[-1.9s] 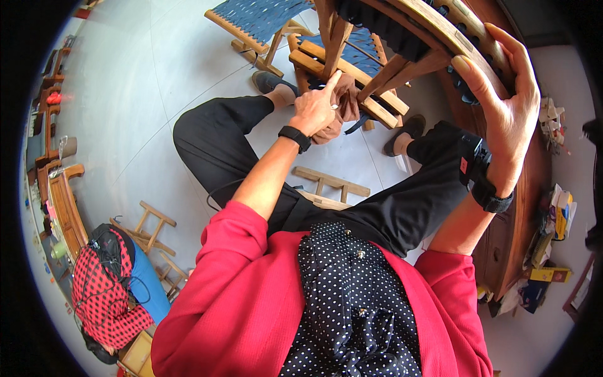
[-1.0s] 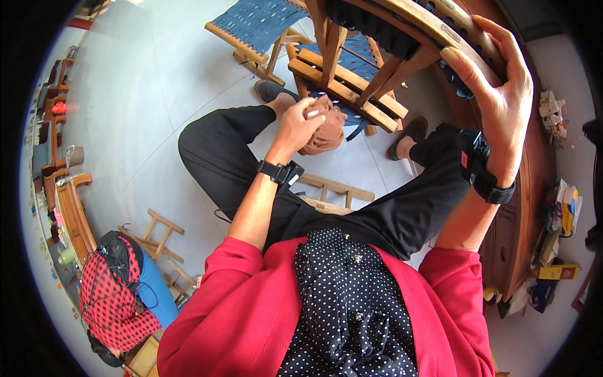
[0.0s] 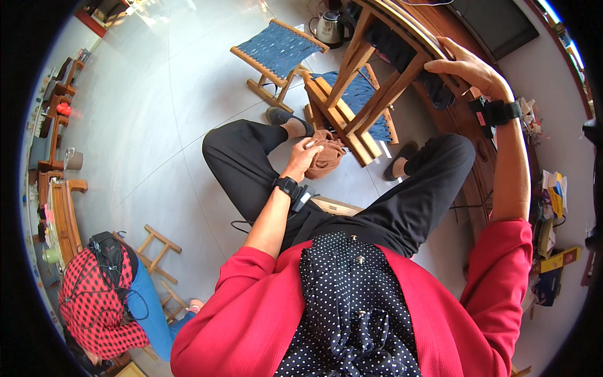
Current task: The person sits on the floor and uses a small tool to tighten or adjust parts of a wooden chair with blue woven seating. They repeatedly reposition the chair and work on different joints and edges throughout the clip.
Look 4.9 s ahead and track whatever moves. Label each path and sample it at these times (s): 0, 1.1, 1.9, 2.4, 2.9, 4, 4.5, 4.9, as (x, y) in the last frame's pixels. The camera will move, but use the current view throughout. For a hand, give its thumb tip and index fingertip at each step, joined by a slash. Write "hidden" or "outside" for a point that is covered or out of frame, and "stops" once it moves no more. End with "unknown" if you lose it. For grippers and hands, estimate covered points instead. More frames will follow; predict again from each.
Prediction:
folded wooden stool with dark woven seat: (386, 66) (402, 115) (409, 111) (374, 75) (388, 69) (407, 73) (407, 67) (405, 67)
brown cloth with small tool: (325, 155) (314, 162) (323, 113) (271, 114) (272, 126) (297, 114) (333, 92) (307, 84)
left hand: (321, 145)/(318, 139) (312, 155)/(312, 154) (324, 108)/(330, 108) (264, 107)/(265, 104) (266, 117)/(265, 114) (296, 110)/(291, 103) (335, 100)/(334, 93) (311, 81)/(306, 81)
right hand: (427, 63)/(431, 44) (443, 150)/(455, 108) (419, 114)/(443, 86) (377, 81)/(365, 25) (402, 45)/(418, 13) (451, 78)/(456, 39) (445, 86)/(451, 41) (449, 94)/(450, 42)

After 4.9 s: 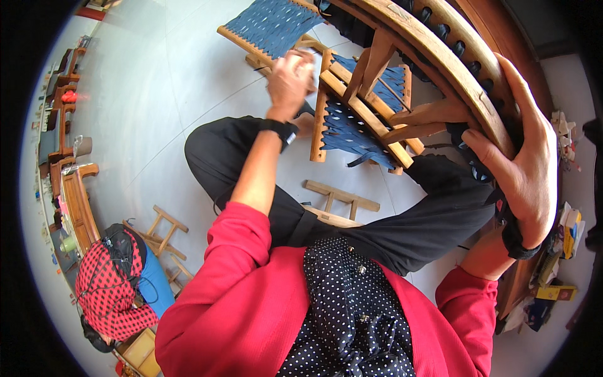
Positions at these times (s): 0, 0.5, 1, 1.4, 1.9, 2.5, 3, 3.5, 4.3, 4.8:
folded wooden stool with dark woven seat: (422, 83) (420, 83) (409, 78) (413, 72) (426, 77) (424, 79) (422, 78) stops
brown cloth with small tool: (305, 72) (308, 75) (311, 76) (301, 92) (338, 84) (333, 83) (328, 84) (326, 73) (356, 86) (353, 87)
left hand: (310, 69)/(304, 67) (312, 72)/(307, 68) (314, 67)/(306, 62) (296, 75)/(289, 76) (343, 84)/(337, 75) (342, 72)/(340, 65) (340, 61)/(343, 60) (333, 58)/(335, 55) (357, 79)/(361, 76) (351, 80)/(356, 78)
right hand: (477, 136)/(496, 57) (473, 142)/(494, 59) (457, 135)/(480, 48) (470, 134)/(493, 51) (500, 156)/(513, 66) (495, 156)/(512, 67) (490, 157)/(508, 68) (493, 152)/(513, 65) stops

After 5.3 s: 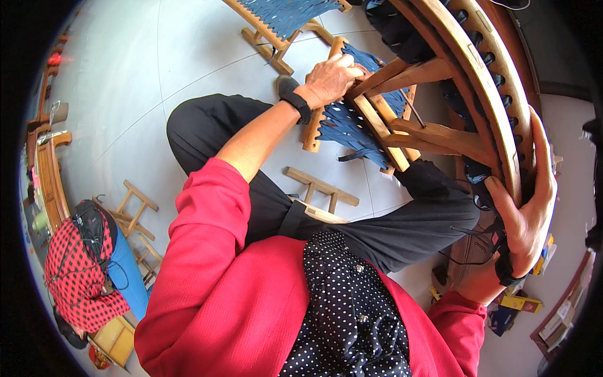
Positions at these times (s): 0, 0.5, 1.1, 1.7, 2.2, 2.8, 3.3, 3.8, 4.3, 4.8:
folded wooden stool with dark woven seat: (448, 94) (448, 97) (449, 97) (442, 93) (446, 99) (440, 92) (433, 91) (432, 89) (435, 89) (439, 88)
brown cloth with small tool: (356, 75) (350, 77) (309, 85) (335, 74) (321, 76) (320, 79) (323, 64) (343, 75) (334, 62) (345, 60)
left hand: (351, 75)/(358, 75) (339, 80)/(349, 76) (313, 68)/(317, 66) (340, 74)/(329, 63) (322, 61)/(315, 60) (320, 67)/(312, 62) (325, 64)/(322, 56) (344, 75)/(344, 72) (335, 61)/(331, 59) (342, 59)/(344, 57)
right hand: (494, 182)/(528, 111) (495, 184)/(529, 112) (495, 185)/(529, 113) (496, 191)/(529, 116) (492, 185)/(529, 114) (492, 185)/(523, 113) (489, 181)/(518, 105) (488, 175)/(517, 101) (486, 169)/(515, 100) (491, 173)/(518, 101)

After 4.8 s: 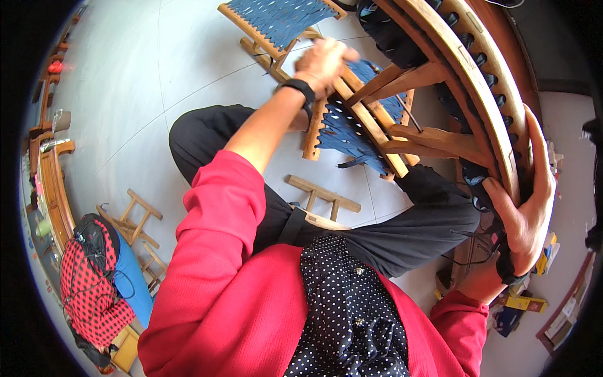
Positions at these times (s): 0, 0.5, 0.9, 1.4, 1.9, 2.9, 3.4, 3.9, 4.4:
folded wooden stool with dark woven seat: (441, 96) (443, 103) (452, 115) (472, 125) (466, 117) (458, 116) (457, 119) (456, 123) (456, 125)
brown cloth with small tool: (341, 62) (351, 76) (337, 113) (355, 109) (352, 124) (346, 127) (349, 124) (365, 149) (372, 144)
left hand: (339, 62)/(340, 60) (340, 74)/(342, 68) (331, 119)/(330, 109) (350, 122)/(350, 107) (350, 131)/(356, 112) (341, 132)/(347, 108) (344, 133)/(350, 107) (357, 162)/(365, 145) (358, 156)/(368, 141)
right hand: (494, 188)/(525, 111) (491, 177)/(518, 102) (491, 155)/(514, 85) (485, 155)/(524, 86) (491, 171)/(525, 112) (489, 172)/(524, 110) (489, 174)/(525, 112) (490, 177)/(527, 115) (489, 180)/(527, 116)

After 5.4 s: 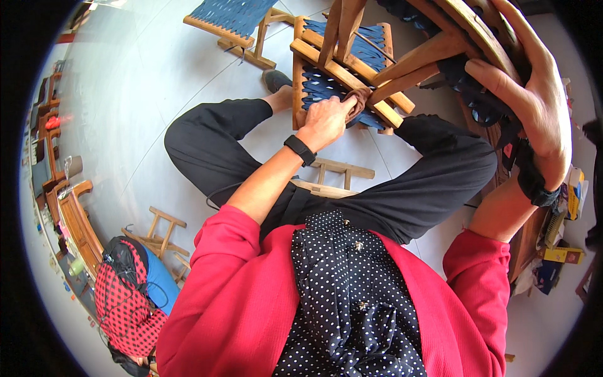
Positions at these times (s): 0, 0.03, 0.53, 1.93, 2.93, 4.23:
folded wooden stool with dark woven seat: (407, 36) (408, 36) (407, 37) (410, 35) (413, 38) (425, 47)
brown cloth with small tool: (355, 104) (356, 104) (335, 96) (331, 90) (332, 86) (324, 100)
left hand: (343, 117)/(351, 102) (341, 115)/(351, 100) (327, 106)/(327, 87) (326, 99)/(325, 79) (330, 102)/(329, 81) (324, 103)/(319, 83)
right hand: (471, 99)/(495, 8) (469, 98)/(493, 6) (481, 51)/outside (465, 103)/(495, 5) (463, 97)/outside (474, 112)/(511, 6)

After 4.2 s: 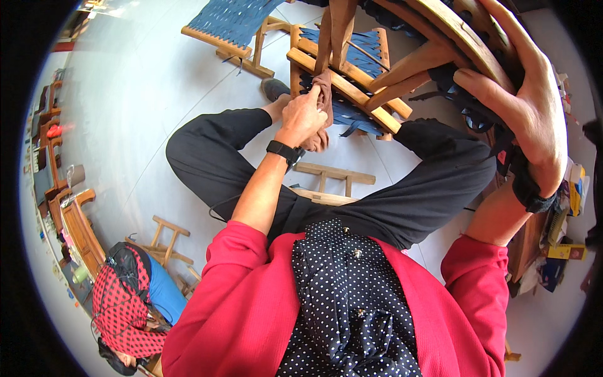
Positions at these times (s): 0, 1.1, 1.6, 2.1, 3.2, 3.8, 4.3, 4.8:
folded wooden stool with dark woven seat: (400, 42) (407, 47) (400, 47) (391, 41) (389, 35) (387, 30) (385, 30) (380, 27)
brown cloth with small tool: (321, 108) (348, 98) (369, 119) (310, 91) (321, 100) (310, 105) (305, 107) (303, 104)
left hand: (321, 111)/(316, 92) (356, 97)/(331, 82) (372, 114)/(362, 99) (311, 71)/(305, 65) (324, 89)/(316, 78) (317, 71)/(314, 63) (303, 82)/(294, 77) (316, 58)/(321, 55)
right hand: (453, 98)/outside (489, 89)/(500, 22) (464, 61)/outside (478, 74)/outside (479, 71)/outside (481, 76)/outside (478, 80)/outside (478, 83)/outside

